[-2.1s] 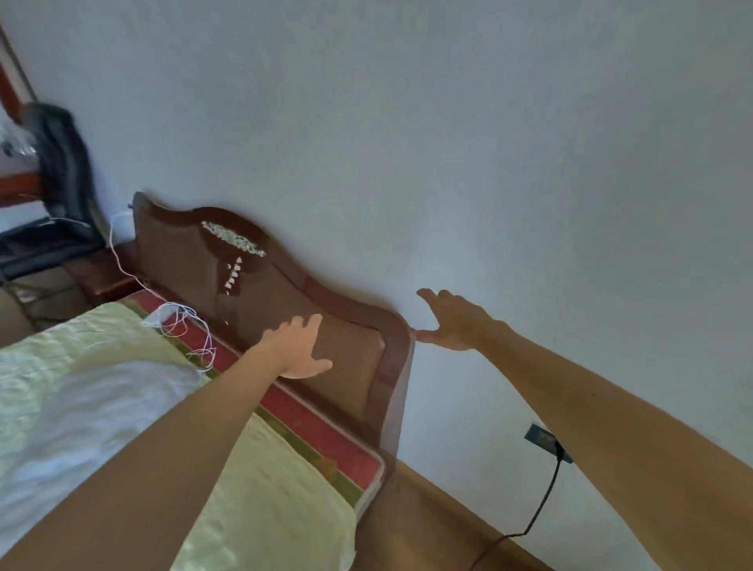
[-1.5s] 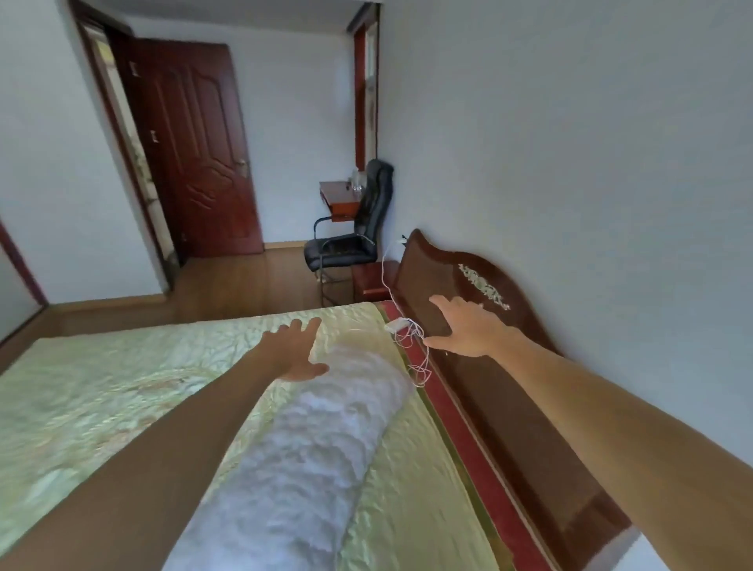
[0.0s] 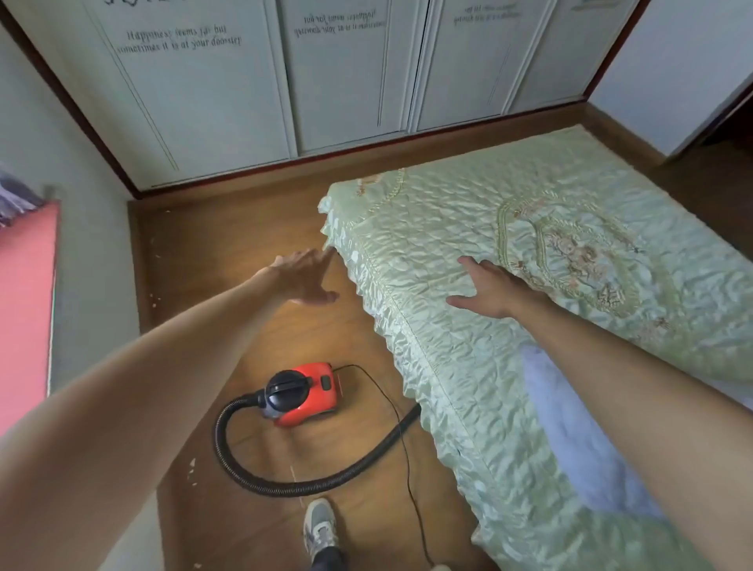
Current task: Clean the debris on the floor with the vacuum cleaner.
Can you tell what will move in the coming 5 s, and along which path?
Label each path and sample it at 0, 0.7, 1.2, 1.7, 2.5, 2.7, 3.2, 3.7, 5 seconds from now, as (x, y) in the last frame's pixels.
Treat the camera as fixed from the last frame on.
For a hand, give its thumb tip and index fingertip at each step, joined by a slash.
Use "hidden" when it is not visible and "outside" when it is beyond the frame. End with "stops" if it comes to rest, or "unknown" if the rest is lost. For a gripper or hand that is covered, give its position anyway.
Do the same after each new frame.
black ribbed vacuum hose with nozzle: (308, 487) (308, 487) (308, 487) (308, 487) (368, 460) (362, 465) (327, 481) (297, 434) (247, 478)
left hand: (339, 293)/(331, 247) (337, 409)/(328, 380) (351, 467)/(341, 447) (353, 473)/(344, 457) (355, 478)/(357, 461) (347, 481)/(350, 468) (303, 509)/(313, 492) (287, 478)/(292, 450) (274, 472)/(240, 470)
right hand: (446, 299)/(462, 256) (391, 398)/(400, 374) (379, 436)/(387, 421) (375, 449)/(385, 436) (386, 433)/(403, 437) (381, 439)/(391, 441) (338, 438)/(348, 434) (293, 405)/(287, 381) (222, 487)/(207, 480)

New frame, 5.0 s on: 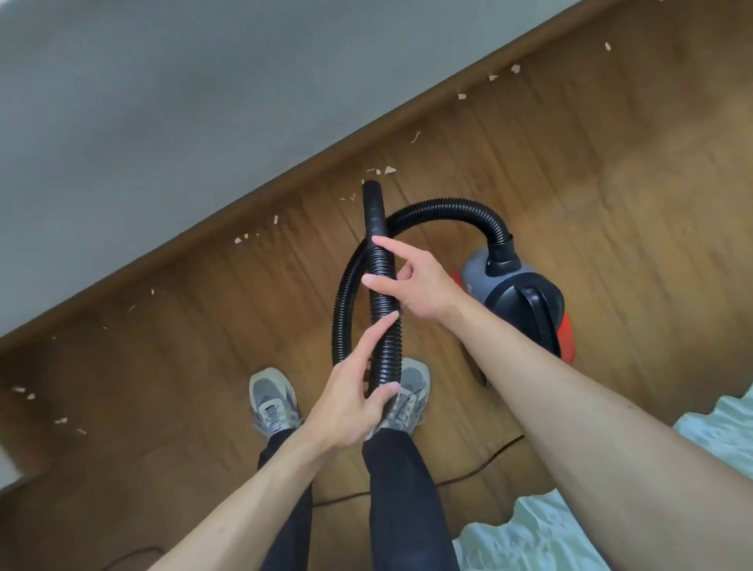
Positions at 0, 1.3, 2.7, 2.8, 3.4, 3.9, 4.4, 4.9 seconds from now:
black ribbed vacuum hose with nozzle: (385, 330) (485, 322) (87, 478) (61, 500) outside outside outside (16, 521)
left hand: (398, 383)/(398, 313) (481, 371)/(477, 306) (186, 476)/(121, 442) (160, 489)/(100, 458) (68, 508)/(15, 503) (50, 503)/outside (52, 507)/(13, 501) (69, 490)/(36, 500)
right hand: (365, 275)/(373, 235) (545, 336)/(535, 352) (108, 413)/(102, 377) (80, 433)/(76, 396) outside outside (26, 493)/(8, 492) (56, 500)/(57, 482)

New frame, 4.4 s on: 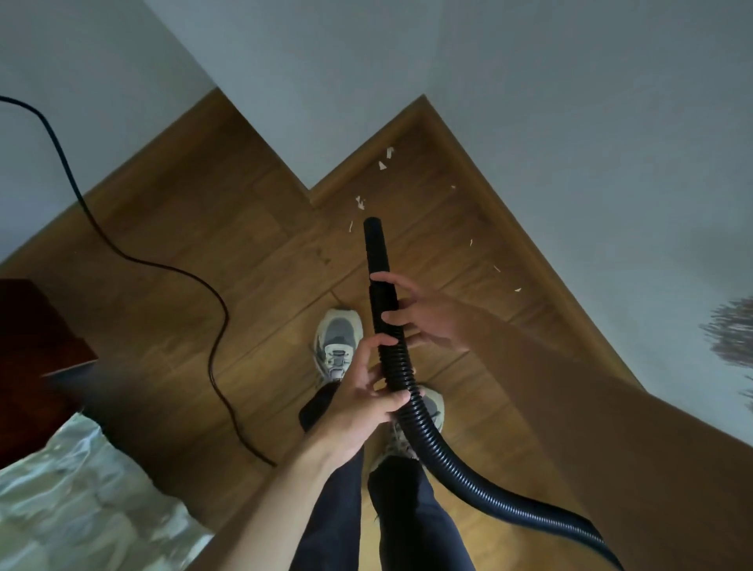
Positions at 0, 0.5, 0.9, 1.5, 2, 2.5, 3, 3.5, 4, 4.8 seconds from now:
black ribbed vacuum hose with nozzle: (392, 347) (362, 332) (359, 318) (365, 288) (372, 262) (375, 253) (377, 241) (399, 248) (373, 243) (388, 242)
left hand: (408, 402)/(403, 348) (385, 357)/(367, 319) (374, 340)/(365, 304) (378, 303)/(372, 272) (386, 274)/(382, 244) (384, 266)/(388, 234) (385, 253)/(389, 224) (407, 262)/(414, 231) (383, 259)/(385, 229) (396, 255)/(400, 226)
right hand: (385, 320)/(369, 281) (343, 303)/(344, 277) (351, 285)/(344, 263) (360, 254)/(353, 232) (371, 226)/(367, 204) (373, 220)/(373, 196) (381, 205)/(377, 183) (404, 214)/(405, 193) (372, 209)/(366, 187) (392, 208)/(390, 185)

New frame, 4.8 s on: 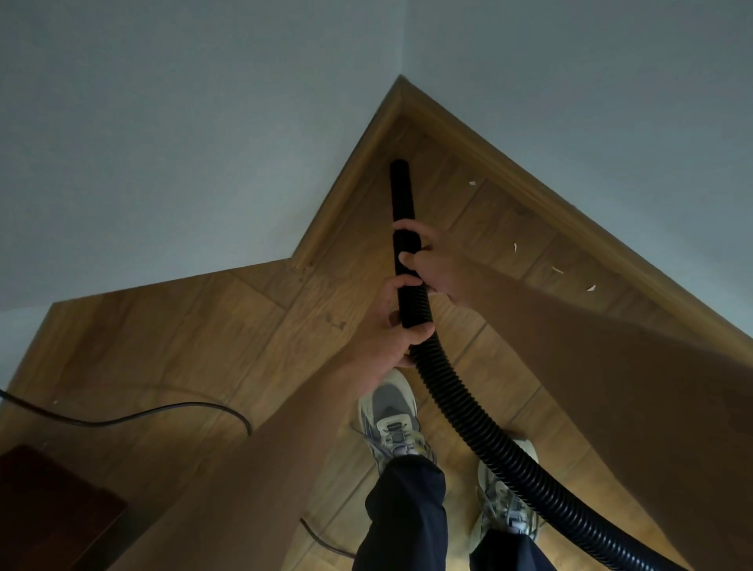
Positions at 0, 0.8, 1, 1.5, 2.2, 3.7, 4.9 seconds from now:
black ribbed vacuum hose with nozzle: (415, 308) (474, 348) (478, 366) (500, 398) (556, 426) (564, 470) (658, 520)
left hand: (435, 331)/(428, 287) (497, 383)/(494, 326) (498, 405)/(498, 346) (522, 435)/(523, 378) (579, 466)/(588, 412) (592, 498)/(610, 447) (682, 555)/(723, 515)
right hand: (405, 255)/(392, 222) (471, 289)/(466, 255) (475, 309)/(473, 274) (497, 339)/(497, 303) (560, 367)/(559, 333) (588, 415)/(598, 373) (690, 472)/(698, 427)

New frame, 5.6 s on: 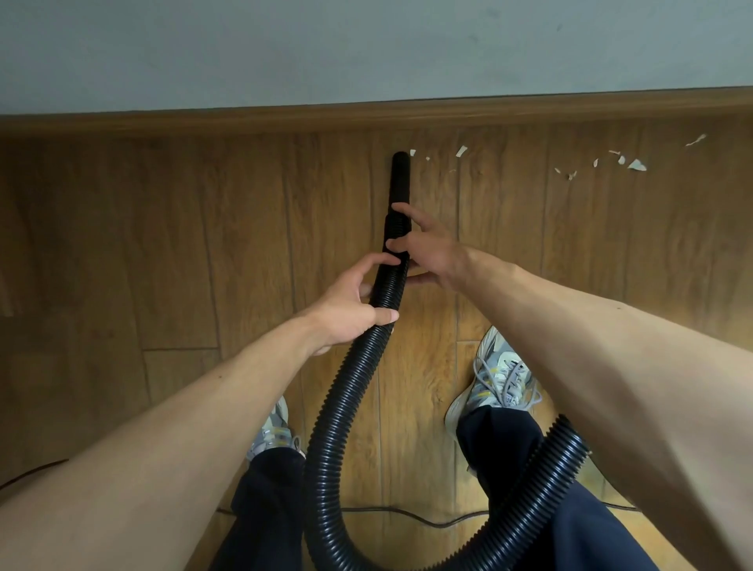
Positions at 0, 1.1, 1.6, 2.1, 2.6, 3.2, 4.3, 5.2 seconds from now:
black ribbed vacuum hose with nozzle: (384, 304) (451, 284) (486, 277) (529, 277) (546, 282) (558, 273) (410, 287) (516, 264)
left hand: (397, 319)/(405, 263) (468, 303)/(478, 249) (499, 294)/(514, 244) (539, 300)/(561, 255) (558, 303)/(582, 261) (573, 295)/(596, 253) (419, 311)/(433, 263) (526, 288)/(544, 244)
right hand: (389, 248)/(391, 207) (457, 234)/(458, 195) (497, 227)/(498, 189) (540, 237)/(545, 200) (561, 243)/(568, 208) (571, 236)/(580, 205) (420, 244)/(424, 207) (532, 224)/(535, 185)

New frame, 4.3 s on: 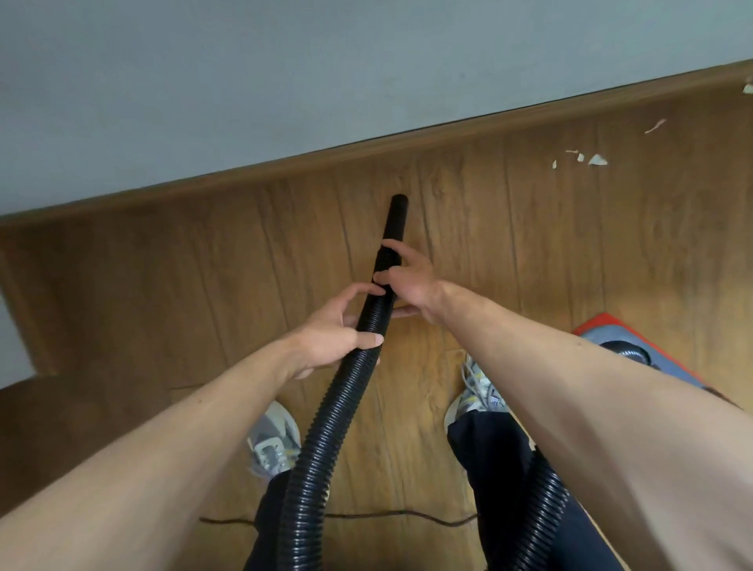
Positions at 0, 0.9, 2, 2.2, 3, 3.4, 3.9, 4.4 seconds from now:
black ribbed vacuum hose with nozzle: (373, 320) (467, 287) (553, 260) (565, 261) (593, 237) (612, 213) (611, 208) (630, 178)
left hand: (378, 344)/(388, 298) (474, 311)/(489, 266) (561, 280)/(586, 241) (571, 281)/(598, 243) (607, 258)/(634, 221) (636, 231)/(659, 197) (630, 225)/(657, 196) (652, 195)/(681, 166)
right hand: (380, 278)/(383, 241) (481, 246)/(483, 206) (571, 222)/(579, 184) (585, 224)/(594, 186) (617, 200)/(624, 167) (640, 178)/(646, 150) (640, 176)/(649, 150) (661, 153)/(674, 130)

